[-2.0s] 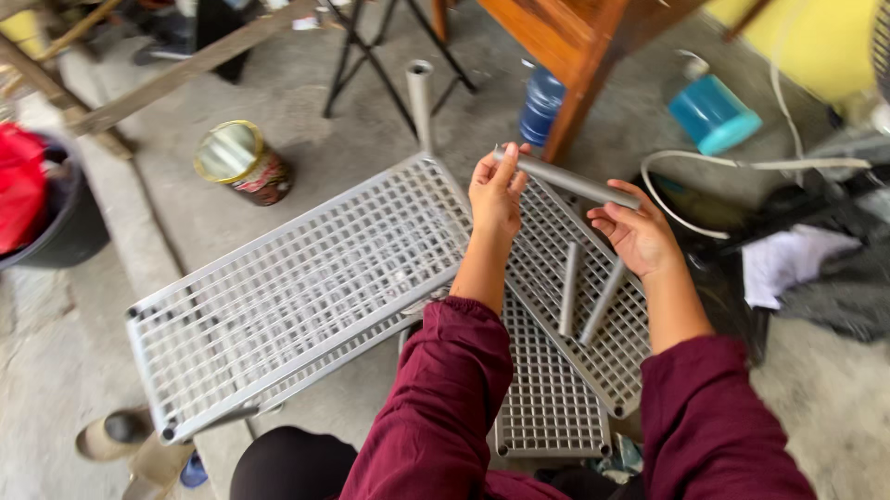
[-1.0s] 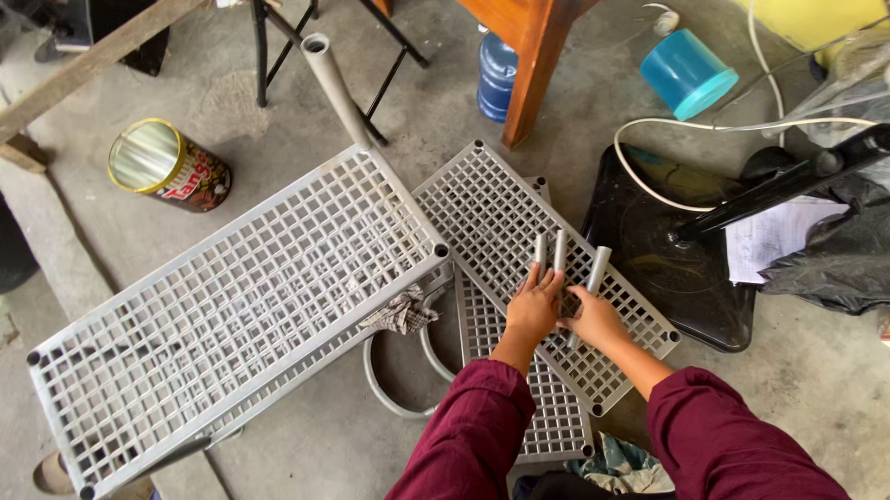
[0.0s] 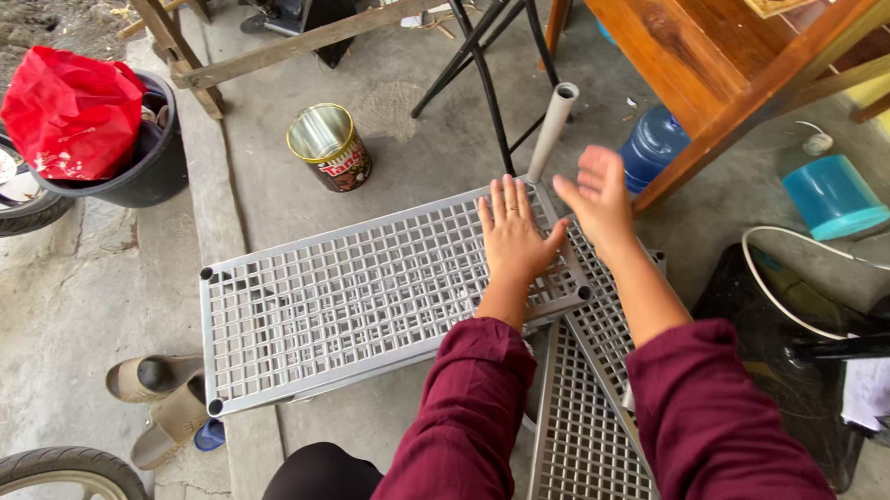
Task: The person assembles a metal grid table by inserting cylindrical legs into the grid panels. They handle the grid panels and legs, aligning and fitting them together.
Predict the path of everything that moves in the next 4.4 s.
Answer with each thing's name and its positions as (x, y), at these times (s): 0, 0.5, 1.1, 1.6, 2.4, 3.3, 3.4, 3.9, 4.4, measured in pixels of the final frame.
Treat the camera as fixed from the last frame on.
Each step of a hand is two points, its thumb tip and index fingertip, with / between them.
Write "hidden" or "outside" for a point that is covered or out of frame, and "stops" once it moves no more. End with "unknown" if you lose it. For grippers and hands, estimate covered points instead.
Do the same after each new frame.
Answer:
gray tube leg: (551, 133) (544, 132) (536, 132) (529, 137) outside (700, 395) (705, 388) (705, 393) (706, 383)
left hand: (566, 222)/(515, 179) (561, 220)/(509, 176) (558, 219)/(506, 174) (557, 221)/(504, 177) (558, 214)/(504, 170) (577, 250)/(545, 222) (611, 283)/(583, 247) (553, 356)/(550, 340) (521, 380)/(516, 357)
right hand: (557, 182)/(588, 152) (537, 103)/(566, 114) (533, 92)/(558, 111) (528, 92)/(555, 112) (765, 37)/(800, 23) (674, 370)/(695, 345) (668, 367)/(684, 347) (666, 365)/(686, 348) (533, 403)/(528, 357)

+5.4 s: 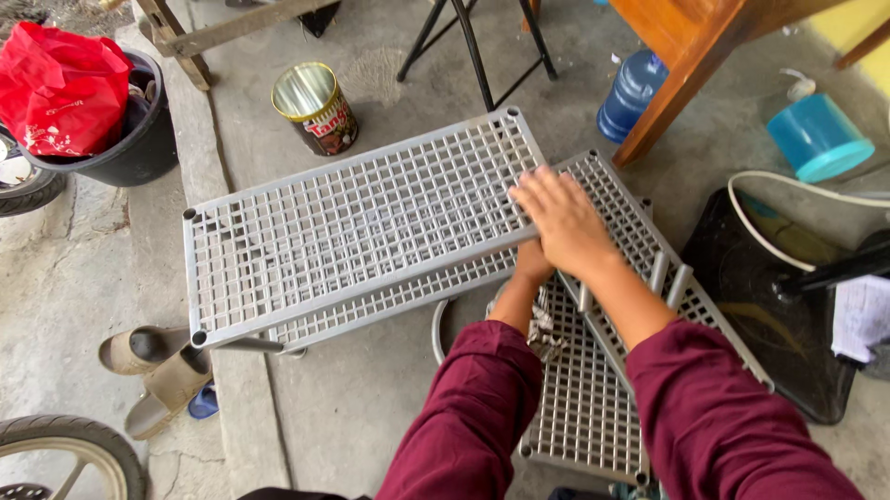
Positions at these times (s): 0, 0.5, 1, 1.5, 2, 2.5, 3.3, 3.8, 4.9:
gray grid panel: (373, 225) (364, 222) (372, 212) (376, 201) (351, 210) (343, 205) (336, 209) (335, 210) (357, 208)
left hand: (568, 238)/(556, 206) (569, 214)/(554, 190) (576, 222)/(562, 188) (284, 348)/(259, 361) (249, 290)/(229, 277) (246, 279)/(244, 285) (251, 279)/(252, 289) (252, 279)/(247, 286) (233, 220)/(226, 208)
right hand: (554, 212)/(511, 184) (536, 213)/(498, 189) (538, 219)/(494, 193) (433, 237)/(430, 179) (246, 297)/(183, 285) (229, 294)/(195, 294) (208, 293)/(180, 286) (237, 293)/(206, 289) (163, 207)/(199, 202)

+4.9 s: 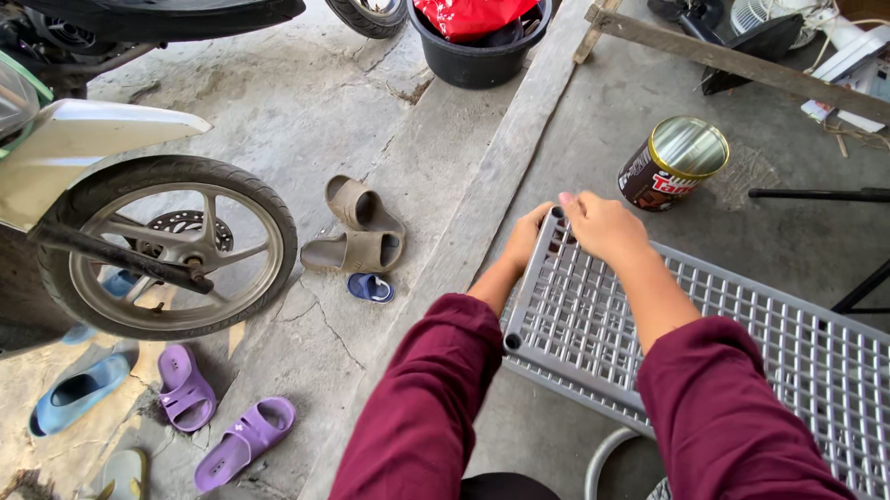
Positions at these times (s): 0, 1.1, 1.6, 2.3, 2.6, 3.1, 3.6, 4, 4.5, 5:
gray grid panel: (709, 347) (769, 314) (738, 373) (671, 383) (671, 405) (695, 414) (667, 400) (697, 431) (742, 426) (698, 387)
gray tube leg: hidden hidden hidden hidden hidden hidden hidden (858, 419) outside (872, 429)
left hand: (568, 234)/(567, 217) (564, 229)/(549, 230) (564, 242)/(544, 253) (820, 319)/(828, 290) outside outside outside outside outside outside
right hand: (565, 200)/(576, 209) (586, 176)/(592, 197) outside outside outside outside (877, 491)/outside outside outside outside

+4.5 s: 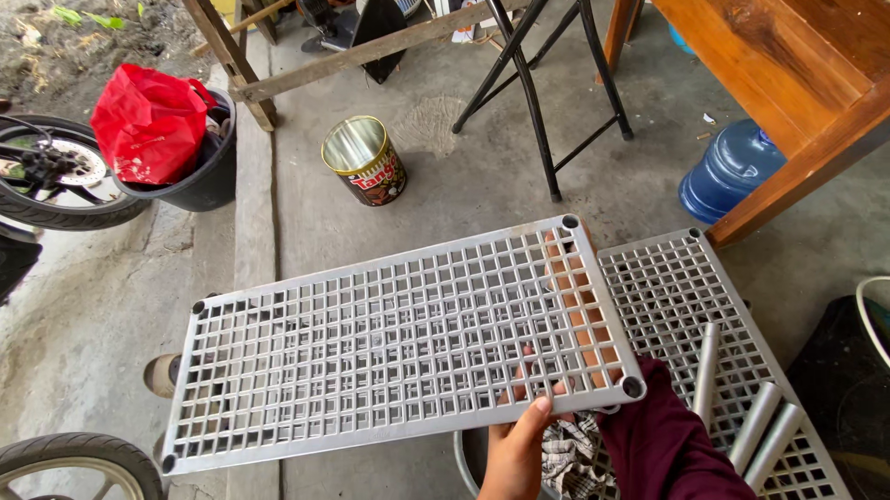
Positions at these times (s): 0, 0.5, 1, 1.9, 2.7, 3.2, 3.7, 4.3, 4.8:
gray grid panel: (403, 340) (365, 333) (365, 275) (483, 206) (816, 347) (743, 404) (695, 416) (713, 422) (716, 407)
left hand: (541, 394)/(523, 354) (545, 386)/(525, 349) (525, 397)/(514, 360) (420, 293)/(423, 268) (739, 455)/(734, 420) (691, 480)/(674, 449) (658, 468)/(641, 445) (644, 477)/(633, 454) (528, 412)/(510, 395)
right hand: (518, 227)/(545, 195) (539, 252)/(576, 220) (664, 284)/(664, 236) (628, 305)/(626, 305) outside outside outside outside (631, 432)/(647, 377)

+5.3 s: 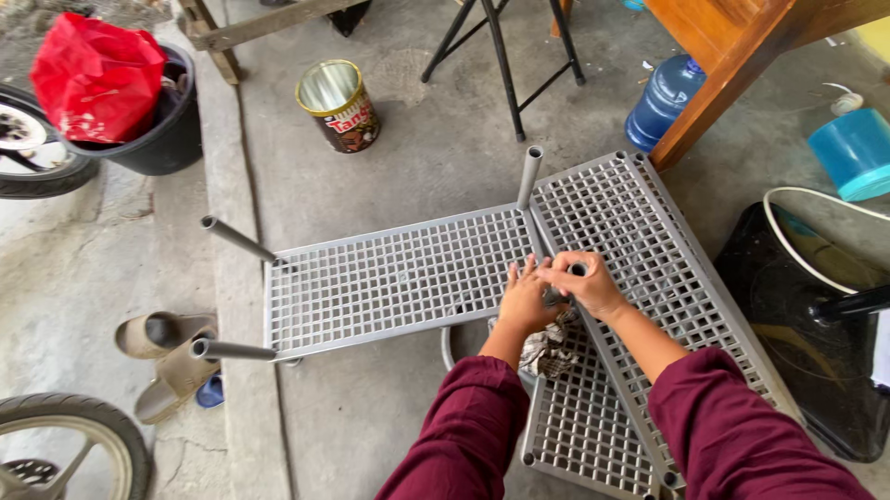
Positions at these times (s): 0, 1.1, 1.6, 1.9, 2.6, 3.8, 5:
gray grid panel: (654, 308) (654, 308) (654, 308) (654, 308) (654, 308) (654, 308) (636, 289)
gray tube leg: (570, 278) (567, 283) (568, 275) (562, 280) (569, 283) (638, 185) (667, 305)
left hand: (565, 308)/(555, 270) (555, 309)/(548, 275) (557, 311)/(549, 275) (555, 309)/(547, 271) (555, 307)/(548, 274) (558, 266)/(553, 253) (634, 303)/(623, 248)
right hand: (546, 275)/(560, 286) (542, 276)/(559, 284) (552, 283)/(573, 285) (540, 271)/(551, 286) (548, 271)/(560, 286) (678, 182)/(701, 170) (689, 344)/(701, 316)

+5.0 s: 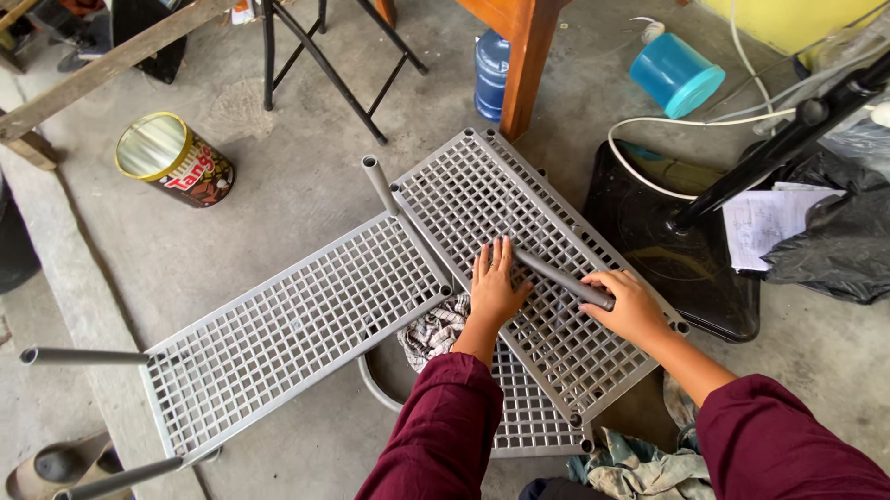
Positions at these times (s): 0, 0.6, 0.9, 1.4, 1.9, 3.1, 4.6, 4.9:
gray grid panel: (528, 271) (536, 269) (531, 275) (521, 250) stops
gray tube leg: (559, 276) (593, 234) (604, 249) (614, 259) stops
gray tube leg: (381, 186) (381, 186) (381, 186) (381, 186) (383, 199) (394, 197) (544, 179) (599, 218)
left hand: (530, 285)/(505, 236) (509, 292)/(483, 250) (496, 297)/(474, 264) (430, 274)/(399, 252) (424, 260)/(382, 234) (421, 262)/(381, 231) (421, 251)/(382, 229) (522, 201)/(522, 187)
right hand: (583, 310)/(586, 281) (598, 260)/(608, 243) (619, 272)/(623, 262) (511, 214)/(519, 202) (361, 181)/(376, 189) (386, 181)/(389, 196) (585, 165)/(588, 157) (638, 230)/(647, 218)

